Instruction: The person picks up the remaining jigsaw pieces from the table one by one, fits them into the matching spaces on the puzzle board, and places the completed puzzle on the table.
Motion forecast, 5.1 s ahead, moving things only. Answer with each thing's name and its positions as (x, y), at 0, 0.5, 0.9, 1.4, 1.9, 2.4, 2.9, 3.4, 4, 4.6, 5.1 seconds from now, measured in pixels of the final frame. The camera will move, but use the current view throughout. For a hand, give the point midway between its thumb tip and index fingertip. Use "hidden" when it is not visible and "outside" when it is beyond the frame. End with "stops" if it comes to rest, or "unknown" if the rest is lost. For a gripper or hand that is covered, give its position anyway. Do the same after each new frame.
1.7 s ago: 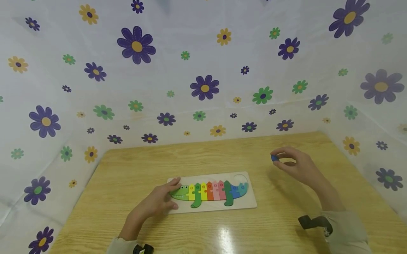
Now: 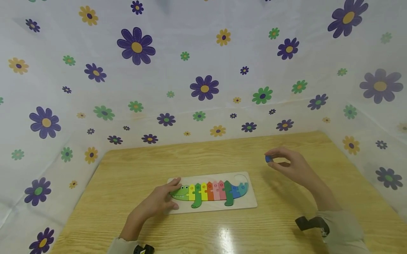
small blue crocodile tail puzzle piece: (268, 159) (267, 159) (266, 159) (267, 159) (262, 161) (260, 162) (256, 162) (251, 166) (249, 168) (247, 169) (245, 170)
right hand: (266, 159) (264, 159) (263, 160) (264, 159) (259, 161) (256, 163) (253, 163) (248, 167) (247, 168) (245, 169) (242, 170)

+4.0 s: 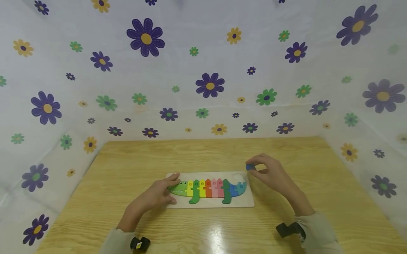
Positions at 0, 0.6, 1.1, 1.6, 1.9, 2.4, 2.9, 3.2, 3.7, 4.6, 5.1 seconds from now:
small blue crocodile tail puzzle piece: (250, 167) (248, 169) (245, 170) (244, 171) (242, 171) (241, 172) (238, 174) stops
right hand: (248, 167) (245, 168) (243, 169) (241, 170) (240, 171) (237, 172) (235, 173) stops

